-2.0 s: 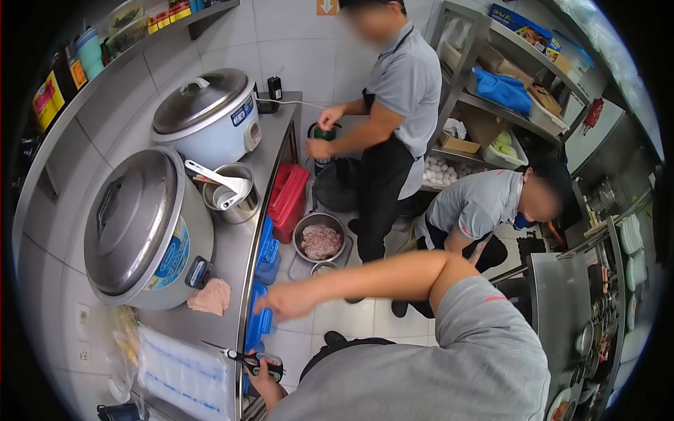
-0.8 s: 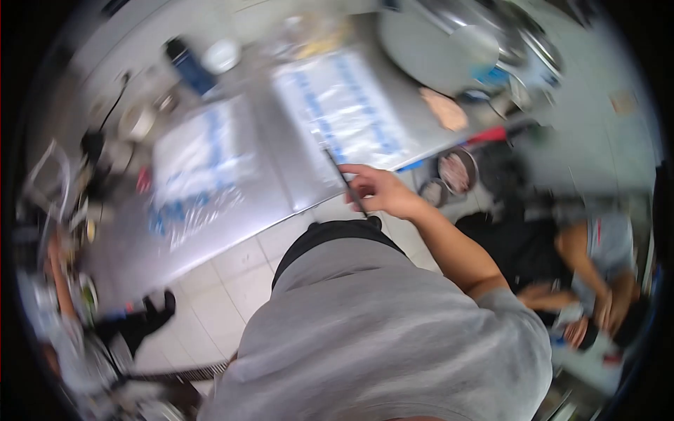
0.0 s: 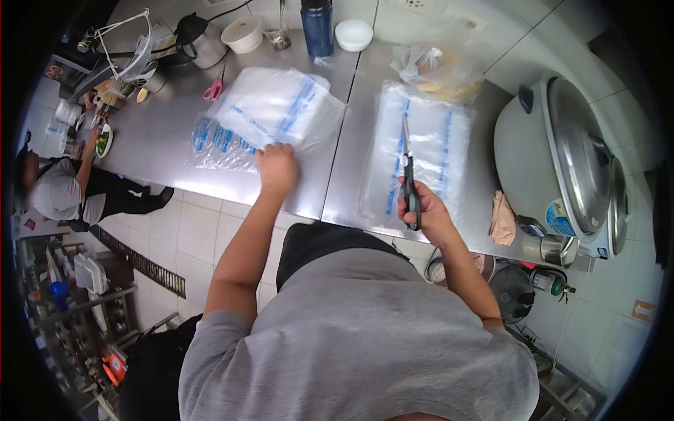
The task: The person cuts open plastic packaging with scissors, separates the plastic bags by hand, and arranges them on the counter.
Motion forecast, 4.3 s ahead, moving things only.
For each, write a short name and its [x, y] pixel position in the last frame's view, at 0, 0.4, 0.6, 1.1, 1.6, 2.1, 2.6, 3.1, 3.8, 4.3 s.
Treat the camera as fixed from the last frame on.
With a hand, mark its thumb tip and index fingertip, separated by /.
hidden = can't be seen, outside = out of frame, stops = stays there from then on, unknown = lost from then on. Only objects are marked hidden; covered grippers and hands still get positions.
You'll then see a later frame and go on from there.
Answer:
black-handled scissors: [409, 174] [383, 184] [367, 178] [352, 170] [345, 164] [342, 169] [346, 163] [341, 166] [350, 169] [355, 169]
clear plastic bag with blue print: [277, 111] [268, 122] [272, 121] [272, 125] [277, 125] [277, 136] [274, 128] [272, 142] [280, 142] [293, 144]
left hand: [295, 165]/[291, 154] [336, 133]/[329, 119] [328, 128]/[325, 125] [318, 133]/[316, 123] [314, 143]/[322, 130] [310, 148]/[333, 167] [327, 144]/[335, 152] [329, 142]/[339, 152] [336, 146]/[341, 154] [334, 157]/[337, 165]
right hand: [401, 220]/[399, 180] [392, 195]/[371, 192] [382, 173]/[352, 189] [376, 154]/[334, 185] [363, 148]/[330, 179] [349, 168]/[332, 184] [363, 160]/[337, 179] [359, 151]/[328, 175] [366, 156]/[340, 179] [367, 164]/[346, 178]

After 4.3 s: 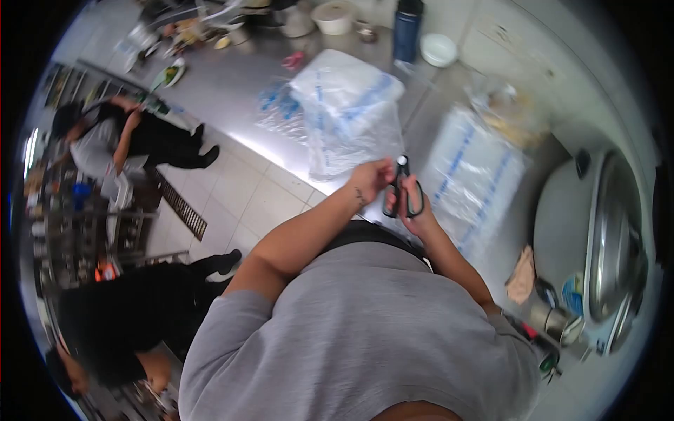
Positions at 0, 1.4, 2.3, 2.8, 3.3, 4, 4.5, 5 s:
black-handled scissors: [402, 177] [428, 97] [443, 163] [418, 143] [374, 106] [405, 133] [395, 66] [422, 129]
clear plastic bag with blue print: [353, 134] [340, 142] [346, 142] [346, 142] [331, 139] [350, 163] [344, 126] [345, 125]
left hand: [387, 159]/[388, 167] [336, 193]/[331, 189] [61, 346]/[54, 343] [306, 255]/[302, 253] [246, 253]/[237, 232] [281, 182]/[282, 127] [310, 172]/[303, 138] [324, 171]/[334, 148]
right hand: [415, 176]/[392, 182] [411, 103]/[420, 92] [429, 167]/[447, 159] [405, 151]/[415, 128] [366, 119]/[372, 91] [390, 153]/[399, 123] [358, 110]/[371, 67] [405, 137]/[416, 125]

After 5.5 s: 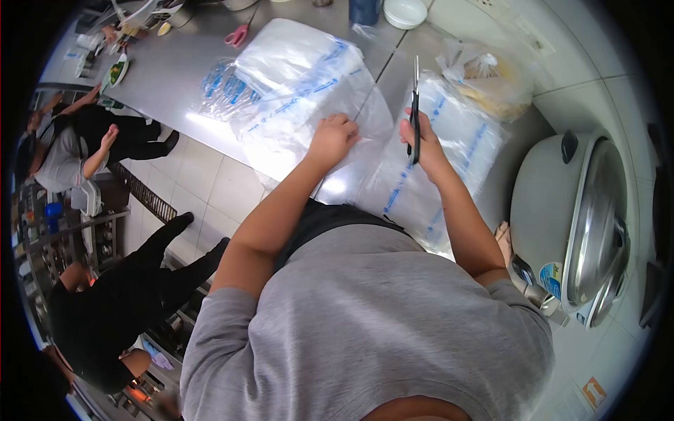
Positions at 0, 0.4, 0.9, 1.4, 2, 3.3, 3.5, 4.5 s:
black-handled scissors: [415, 114] [410, 182] [410, 183] [414, 175] [417, 170] [438, 113] [431, 114] [426, 139]
clear plastic bag with blue print: [316, 124] [321, 132] [322, 130] [319, 130] [321, 127] [363, 156] [352, 150] [306, 123]
left hand: [357, 138]/[354, 131] [364, 137]/[361, 132] [368, 146]/[363, 143] [367, 148]/[366, 141] [386, 141]/[387, 139] [415, 217]/[420, 203] [305, 150]/[282, 139] [343, 179]/[340, 162]
right hand: [401, 123]/[405, 116] [416, 189]/[400, 190] [416, 186]/[399, 193] [418, 176]/[405, 187] [417, 172]/[406, 182] [423, 124]/[423, 122] [415, 128]/[421, 115] [412, 149]/[418, 137]

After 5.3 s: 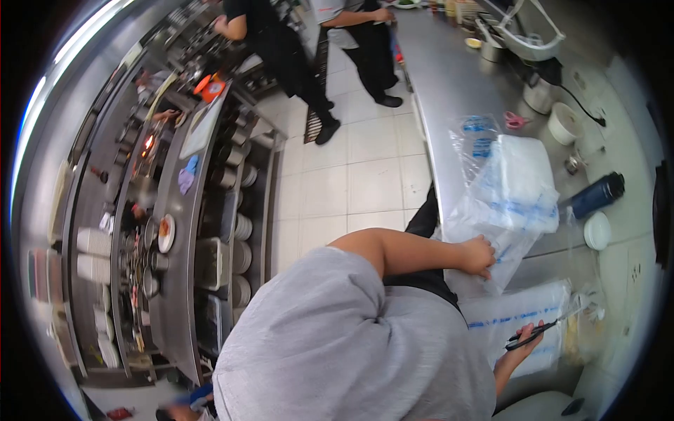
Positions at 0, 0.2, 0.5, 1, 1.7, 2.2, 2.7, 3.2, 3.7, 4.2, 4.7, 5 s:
black-handled scissors: [539, 330] [526, 336] [503, 334] [503, 313] [509, 309] [508, 310] [508, 310] [514, 309] [571, 262] [562, 244] [550, 262] [547, 276]
clear plastic bag with blue print: [491, 226] [488, 235] [503, 230] [507, 235] [507, 238] [508, 240] [513, 237] [512, 265] [518, 287] [498, 271] [492, 270] [502, 262]
left hand: [483, 272]/[484, 266] [484, 263]/[483, 261] [494, 260]/[492, 258] [497, 278]/[509, 266] [510, 284]/[515, 284] [509, 288]/[514, 287] [510, 284]/[516, 284] [502, 307]/[506, 308] [481, 335]/[485, 335] [502, 291]/[516, 274] [478, 231]/[478, 220] [487, 226]/[493, 216]
right hand: [532, 326]/[540, 322] [524, 330]/[529, 320] [511, 348]/[490, 329] [505, 316]/[492, 313] [519, 322]/[493, 307] [517, 323]/[491, 308] [521, 327]/[491, 308] [522, 317]/[497, 313] [571, 263]/[555, 262] [548, 253]/[562, 246] [532, 266]/[549, 260] [533, 285]/[548, 280]

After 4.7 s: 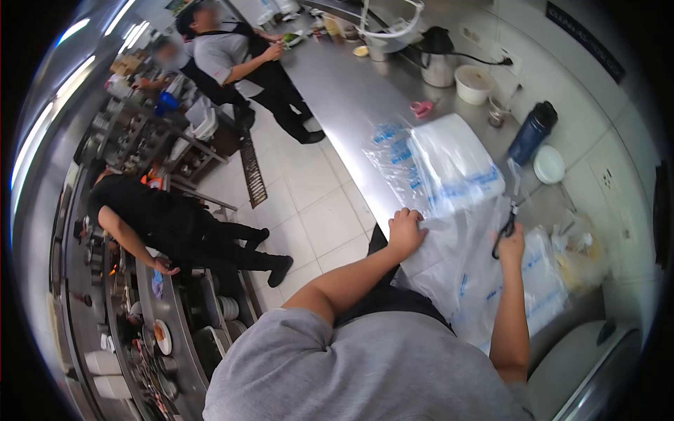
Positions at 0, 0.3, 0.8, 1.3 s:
black-handled scissors: [511, 221] [512, 238] [519, 278] [535, 297]
clear plastic bag with blue print: [455, 258] [458, 248] [469, 231] [473, 223]
left hand: [424, 230]/[420, 221] [428, 224]/[430, 212] [432, 190]/[446, 176] [403, 146]/[414, 134]
right hand: [494, 234]/[509, 220] [500, 253]/[514, 240] [507, 274]/[519, 275] [516, 298]/[532, 291]

